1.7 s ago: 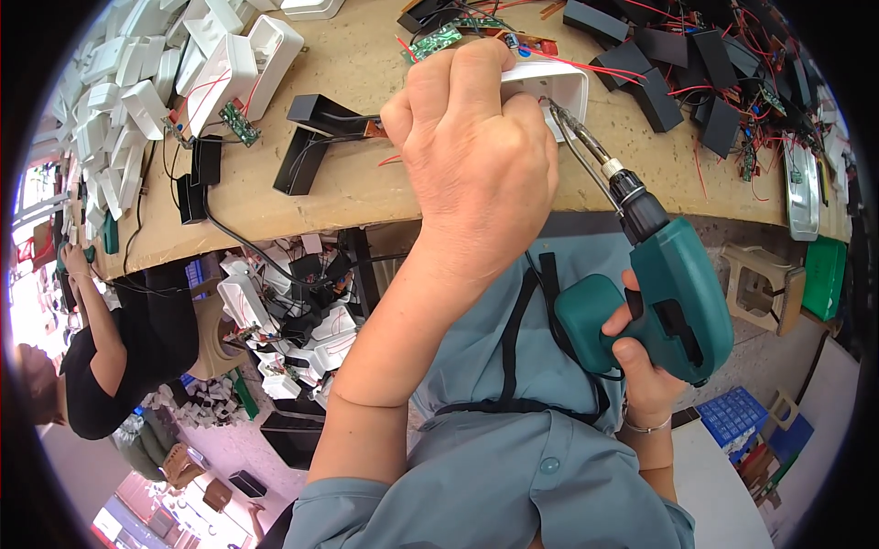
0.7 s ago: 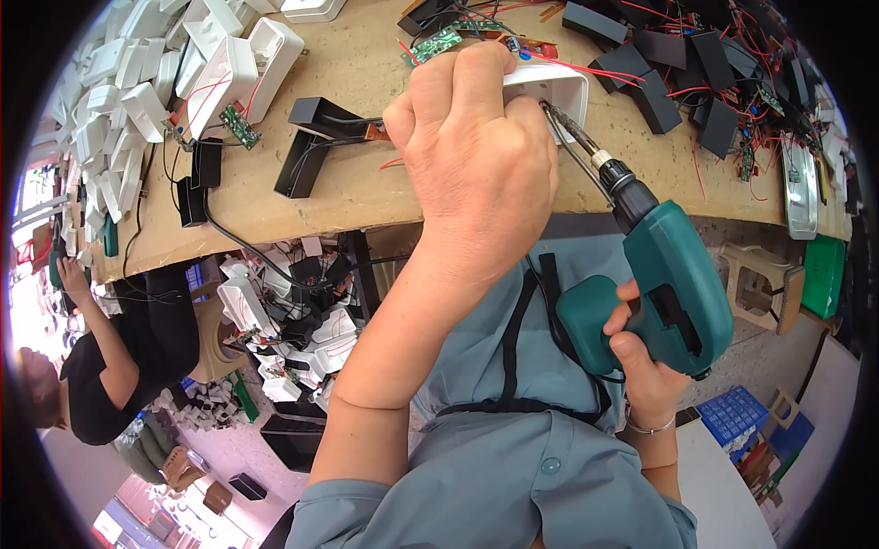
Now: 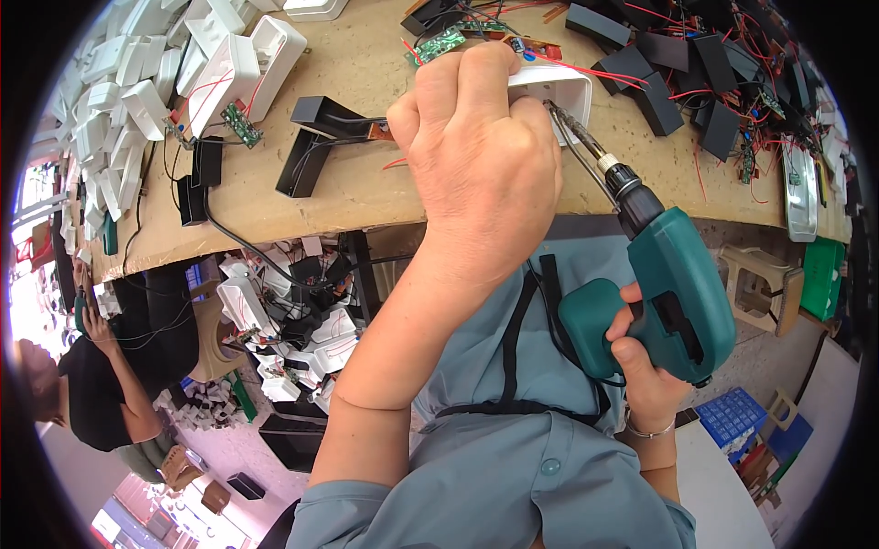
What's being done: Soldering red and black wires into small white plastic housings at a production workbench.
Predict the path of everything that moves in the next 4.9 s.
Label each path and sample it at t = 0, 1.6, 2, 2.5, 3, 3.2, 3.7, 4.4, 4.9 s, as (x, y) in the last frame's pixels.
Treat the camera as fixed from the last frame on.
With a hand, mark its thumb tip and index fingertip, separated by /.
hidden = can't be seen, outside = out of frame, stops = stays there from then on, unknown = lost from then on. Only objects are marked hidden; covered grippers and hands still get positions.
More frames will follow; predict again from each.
green soldering gun: (677, 288) (689, 307) (710, 334) (720, 347) (717, 338) (715, 334) (720, 327) (718, 319) (721, 318)
white plastic housing: (552, 96) (554, 94) (538, 104) (516, 110) stops
brown circuit board with wires and black case: hidden hidden hidden (474, 138) (450, 88) (452, 68) (494, 169) (488, 176) hidden
left hand: (535, 119)/(528, 113) (530, 127)/(521, 126) (537, 144)/(518, 112) (411, 189)/(436, 170) (372, 107)/(365, 101) (366, 95)/(358, 82) (429, 155)/(503, 182) (433, 208)/(434, 191) (521, 214)/(536, 199)
right hand: (609, 342)/(633, 285) (616, 361)/(657, 282) (639, 383)/(683, 295) (650, 400)/(681, 303) (653, 390)/(687, 296) (654, 384)/(689, 293) (654, 379)/(688, 289) (658, 371)/(693, 284) (663, 370)/(699, 280)

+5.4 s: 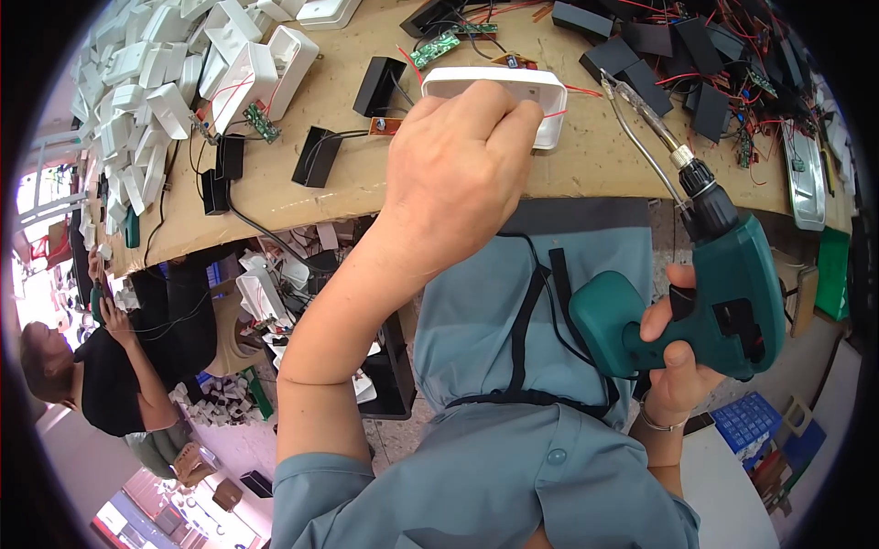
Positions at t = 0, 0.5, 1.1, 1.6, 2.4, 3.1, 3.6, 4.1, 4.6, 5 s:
green soldering gun: (732, 291) (674, 169) (690, 147) (743, 186) (753, 121) stops
white plastic housing: (515, 93) (515, 93) (515, 93) (515, 93) (515, 93) (515, 93) (515, 93) (515, 93) (540, 104) (545, 106)
left hand: (513, 143)/(524, 123) (513, 137)/(521, 119) (524, 136)/(529, 124) (522, 129)/(517, 113) (528, 133)/(526, 120) (512, 139)/(514, 126) (523, 146)/(517, 131) (508, 119)/(506, 104) (515, 110)/(509, 99) (518, 109)/(512, 104)
right hand: (675, 345)/(715, 256) (685, 230)/(624, 142) (694, 205)/(644, 122) (654, 239)/(704, 140) (636, 266)/(669, 230) (564, 146)/(574, 127) (559, 145)/(573, 118) (573, 178)/(592, 150) (658, 256)/(711, 216) (678, 164)/(738, 116)

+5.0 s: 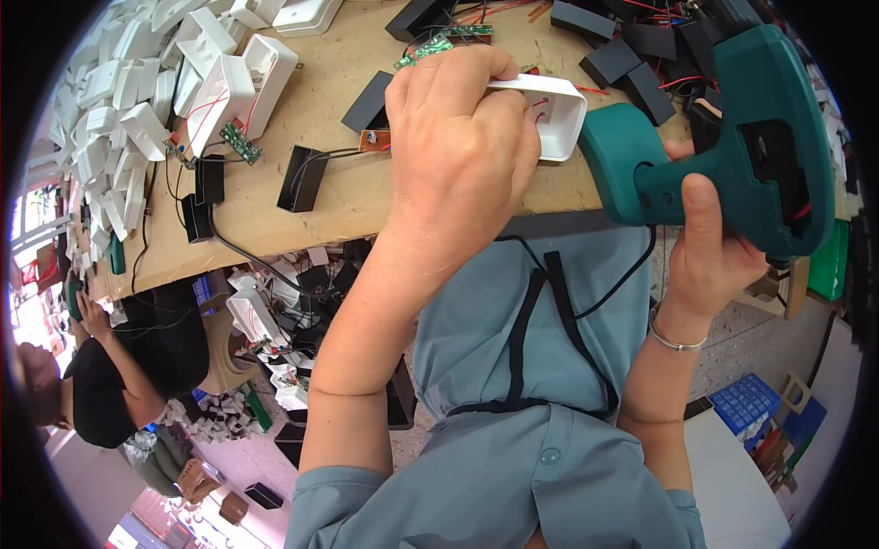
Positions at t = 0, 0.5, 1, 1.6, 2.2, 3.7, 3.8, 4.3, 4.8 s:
green soldering gun: (766, 144) (708, 366) (676, 316) (674, 298) (673, 298) (650, 313) (653, 310) (666, 355) (726, 351)
white plastic housing: (547, 114) (549, 115) (547, 113) (550, 113) (552, 113) (553, 112) (552, 112) (550, 114) (248, 36)
left hand: (517, 118)/(512, 113) (517, 123)/(511, 114) (514, 122)/(508, 111) (514, 123)/(507, 115) (514, 111)/(512, 99) (516, 111)/(514, 100) (517, 111)/(514, 100) (514, 118)/(511, 109) (234, 58)/(256, 31)
right hand: (686, 177)/(747, 127) (634, 393)/(677, 323) (611, 350)/(647, 293) (609, 331)/(643, 285) (609, 338)/(631, 299) (583, 341)/(606, 308) (584, 339)/(606, 308) (594, 366)/(614, 343) (647, 365)/(699, 306)

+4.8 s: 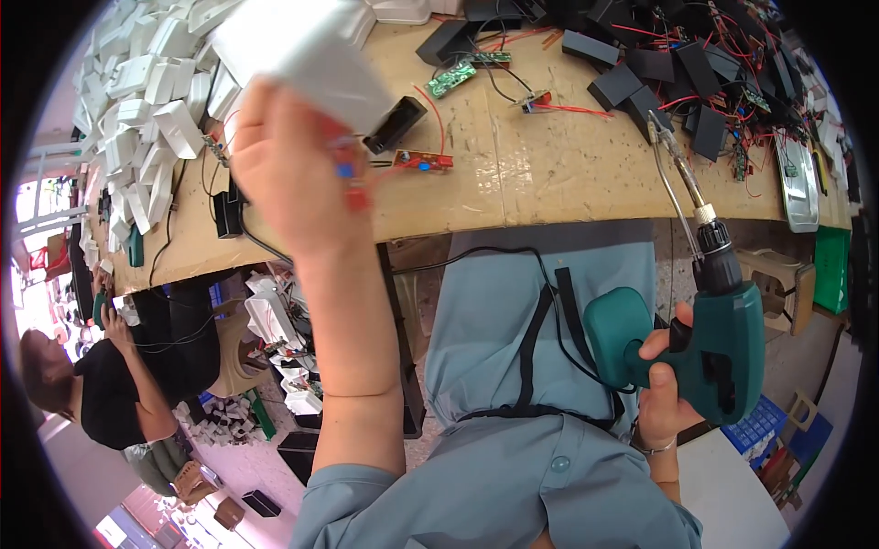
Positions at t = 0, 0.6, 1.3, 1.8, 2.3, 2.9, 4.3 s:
green soldering gun: (721, 346) (715, 327) (714, 321) (718, 325) (733, 314) (745, 319) (726, 251)
white plastic housing: (302, 55) (90, 177) (220, 128) stops
white plastic housing: hidden outside outside outside (402, 14) (578, 156) (550, 149)
brown circuit board with wires and black case: (346, 167) (116, 227) hidden hidden hidden (200, 189) (200, 189)
left hand: (283, 72)/(303, 50) (93, 177)/(98, 162) (197, 54)/(200, 47) outside (334, 2)/outside (546, 164)/(500, 128) (441, 156)/(439, 144)
right hand: (648, 366)/(695, 308) (659, 348)/(703, 294) (658, 339)/(701, 287) (662, 342)/(703, 289) (682, 330)/(722, 280) (697, 333)/(739, 284) (705, 296)/(695, 212)

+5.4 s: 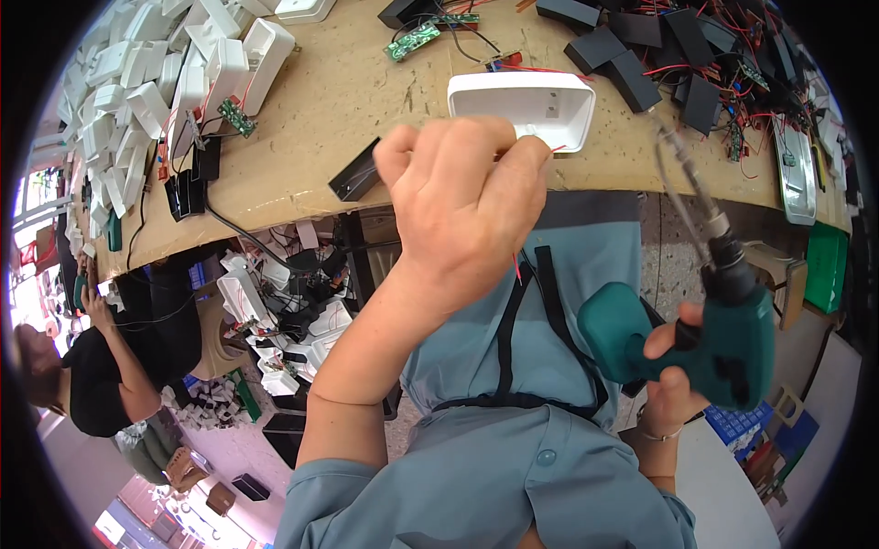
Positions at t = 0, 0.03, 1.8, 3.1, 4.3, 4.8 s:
green soldering gun: (728, 343) (721, 351) (654, 311) (657, 314) (719, 310) (721, 315)
white plastic housing: (522, 110) (522, 110) (552, 108) (553, 108) (522, 108) (522, 108)
left hand: (528, 180)/(540, 163) (527, 171)/(535, 156) (534, 126)/(531, 115) (535, 127)/(530, 114) (505, 212)/(529, 186) (532, 186)/(551, 152)
right hand: (667, 371)/(712, 295) (659, 375)/(701, 301) (586, 337)/(605, 319) (585, 345)/(602, 331) (655, 363)/(680, 270) (657, 358)/(683, 274)

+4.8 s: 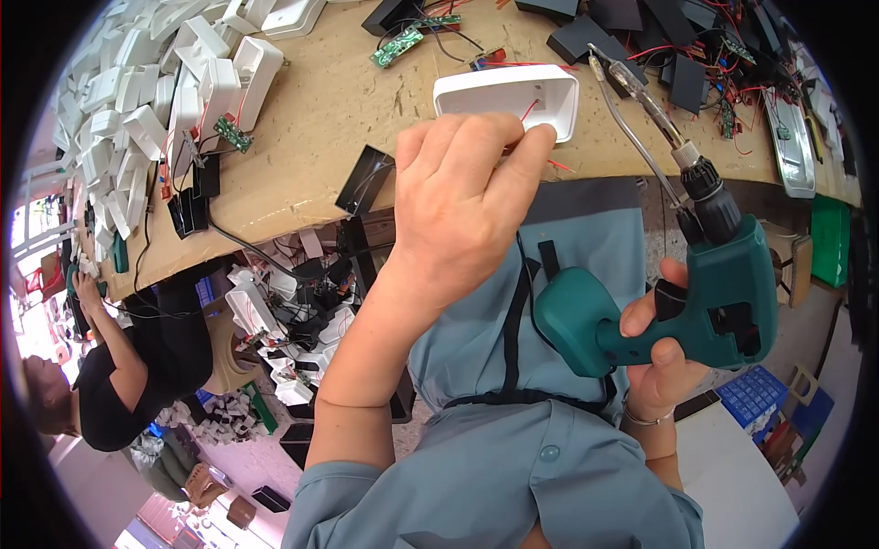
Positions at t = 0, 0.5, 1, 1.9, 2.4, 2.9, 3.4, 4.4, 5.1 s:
green soldering gun: (725, 292) (722, 301) (704, 326) (681, 282) (678, 275) (680, 277) (680, 281) (678, 285) (711, 308)
white plastic housing: (505, 100) (505, 100) (526, 98) (544, 100) (545, 99) (547, 100) (546, 98) hidden (522, 99)
left hand: (524, 177)/(539, 142) (527, 157)/(541, 127) (525, 132)/(524, 122) (517, 102)/(513, 97) stops
right hand: (663, 341)/(684, 255) (663, 345)/(682, 266) (631, 361)/(670, 292) (615, 324)/(656, 258) (616, 316)/(635, 264) (615, 318)/(645, 267) (611, 326)/(650, 257) (613, 329)/(652, 258) (643, 341)/(687, 273)

